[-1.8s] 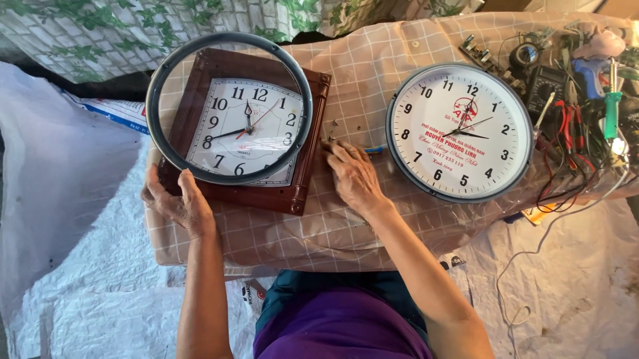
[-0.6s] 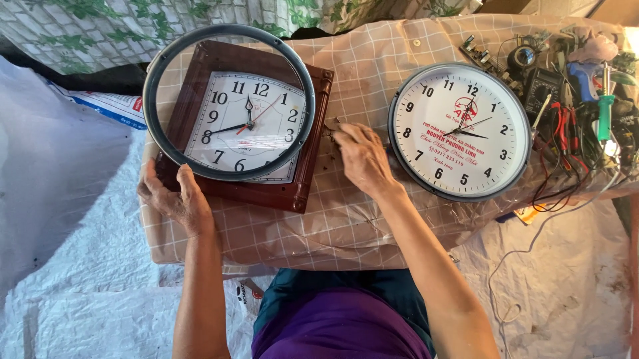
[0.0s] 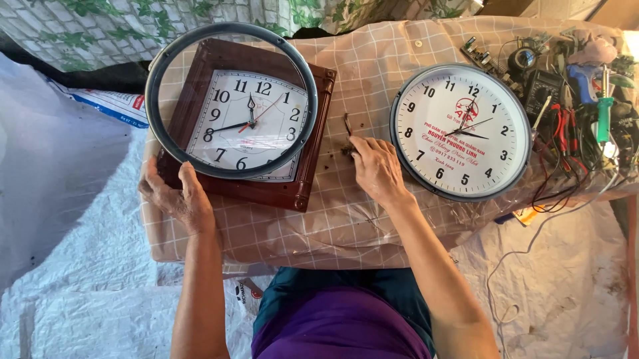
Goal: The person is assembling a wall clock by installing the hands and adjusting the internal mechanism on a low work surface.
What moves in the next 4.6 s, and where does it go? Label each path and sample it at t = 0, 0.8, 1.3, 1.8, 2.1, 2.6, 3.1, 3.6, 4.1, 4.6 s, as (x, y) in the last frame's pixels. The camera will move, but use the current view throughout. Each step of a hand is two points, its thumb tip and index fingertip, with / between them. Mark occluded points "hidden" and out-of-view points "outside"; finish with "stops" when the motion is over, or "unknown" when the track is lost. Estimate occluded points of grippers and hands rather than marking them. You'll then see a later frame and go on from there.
ornate black clock hands: hidden (341, 142) (341, 142) (341, 142) (341, 142) (338, 141) (342, 146) (343, 148) (353, 149) (358, 150)
short red clock hand: (347, 125) (373, 143) stops
right hand: (355, 154)/(351, 140) (353, 179)/(348, 170) (356, 160)/(352, 148) (345, 166)/(341, 159) (345, 148)/(345, 140) (350, 148)/(354, 144) (358, 149)/(360, 150) (357, 153)/(360, 151) (363, 154)/(363, 157) (369, 157)/(369, 148)

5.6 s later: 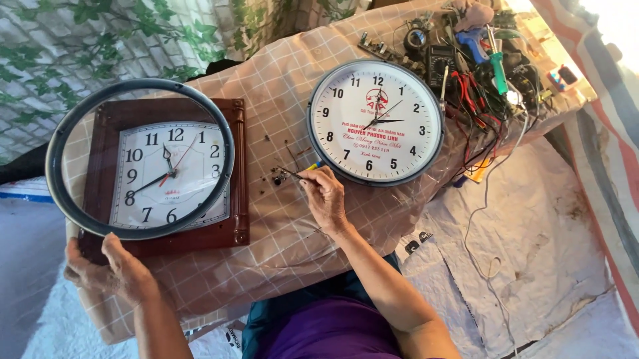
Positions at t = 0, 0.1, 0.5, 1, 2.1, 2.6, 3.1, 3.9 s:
ornate black clock hands: (293, 174) (292, 175) (303, 177) (317, 179) (324, 182) (354, 179) (365, 184) (363, 196)
left hand: (110, 240)/(76, 237) (111, 241)/(77, 237) (113, 243)/(77, 240) (109, 242)/(77, 240) (114, 245)/(70, 244) (345, 200)/(345, 190) (354, 193)/(355, 197) (357, 198)/(358, 202)
right hand: (301, 181)/(298, 176) (301, 183)/(299, 178) (312, 187)/(311, 175) (322, 192)/(322, 180) (320, 187)/(322, 174) (350, 190)/(353, 186) (380, 182)/(378, 181) (385, 188)/(385, 186)

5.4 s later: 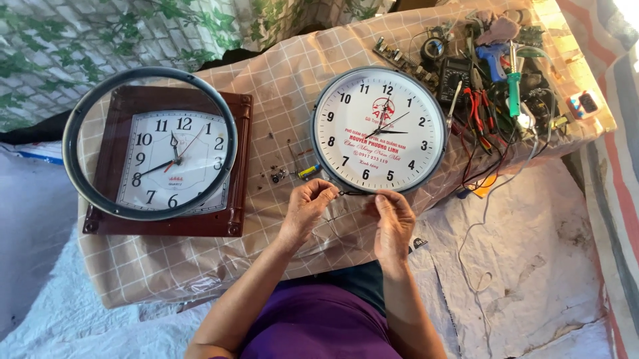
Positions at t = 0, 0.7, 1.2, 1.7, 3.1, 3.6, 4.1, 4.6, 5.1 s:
ornate black clock hands: (356, 193) (343, 197) (330, 193) stops
thin black second hand: (389, 123) (389, 123) (389, 123) (383, 125) (300, 121) (298, 118) (292, 125) stops
left hand: (337, 189)/(338, 193) (325, 190)/(324, 195) (328, 177)/(326, 169) (374, 130)/(372, 137) (286, 141)/(285, 138) (295, 133)/(293, 125) (381, 128)/(373, 131) stops
right hand: (381, 195)/(381, 193) (359, 200)/(358, 197) (387, 183)/(383, 180) (392, 220)/(391, 217) (385, 227)/(387, 218) (384, 226)/(387, 218) (387, 223)/(386, 219) stops

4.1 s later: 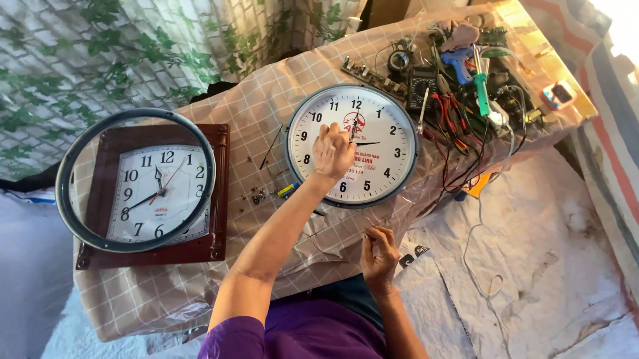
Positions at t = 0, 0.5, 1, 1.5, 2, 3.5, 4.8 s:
left hand: (354, 142)/(346, 145) (349, 143)/(346, 148) (351, 143)/(347, 145) (351, 144)/(346, 145) (358, 143)/(349, 137) (268, 188)/(265, 186) (265, 166)/(266, 162)
right hand: (365, 233)/(363, 230) (366, 231)/(363, 229) (367, 232)/(364, 229) (368, 230)/(366, 228) (356, 234)/(353, 232) (300, 232)/(293, 228) (314, 243)/(307, 240)

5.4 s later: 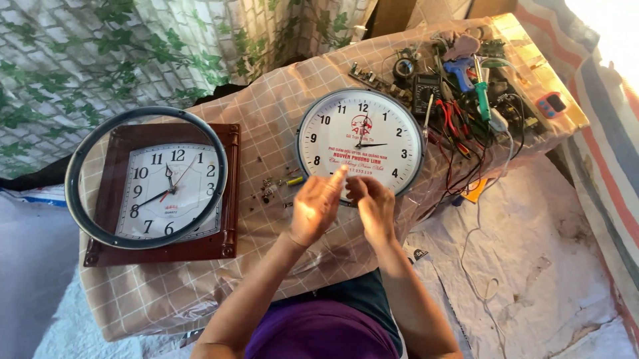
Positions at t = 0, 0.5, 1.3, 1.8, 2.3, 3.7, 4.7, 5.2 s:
thin black second hand: (344, 179) (362, 168) (377, 142) stops
left hand: (339, 183)/(348, 165) (362, 170)/(359, 167) (356, 149)/(354, 151) (353, 149)/(354, 151) (354, 148)/(355, 152) (302, 231)/(300, 221) (291, 233)/(278, 215) (292, 230)/(278, 211)
right hand: (356, 178)/(350, 185) (378, 163)/(373, 168) (378, 202)/(373, 196) (380, 200)/(374, 196) (378, 161)/(366, 145) (348, 190)/(341, 180) (299, 180)/(291, 178) (291, 164)/(288, 162)

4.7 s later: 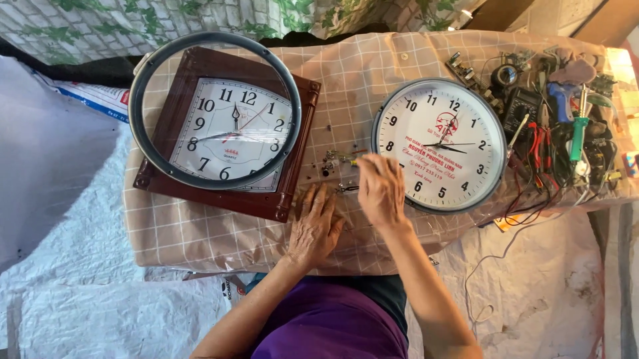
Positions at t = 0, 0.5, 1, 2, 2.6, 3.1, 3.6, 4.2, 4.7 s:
left hand: (343, 219)/(333, 197) (346, 217)/(336, 193) (343, 217)/(337, 197) (387, 230)/(387, 242) (401, 236)/(398, 249) (401, 242)/(396, 255) (401, 250)/(397, 260) (398, 264)/(398, 268) (391, 254)/(389, 250)
right hand: (365, 167)/(357, 161) (358, 147)/(358, 143) (356, 156)/(357, 159) (396, 234)/(393, 238) (402, 241)/(400, 240) (414, 244)/(410, 245) (422, 245)/(416, 249) (421, 251)/(417, 253) (396, 230)/(397, 237)

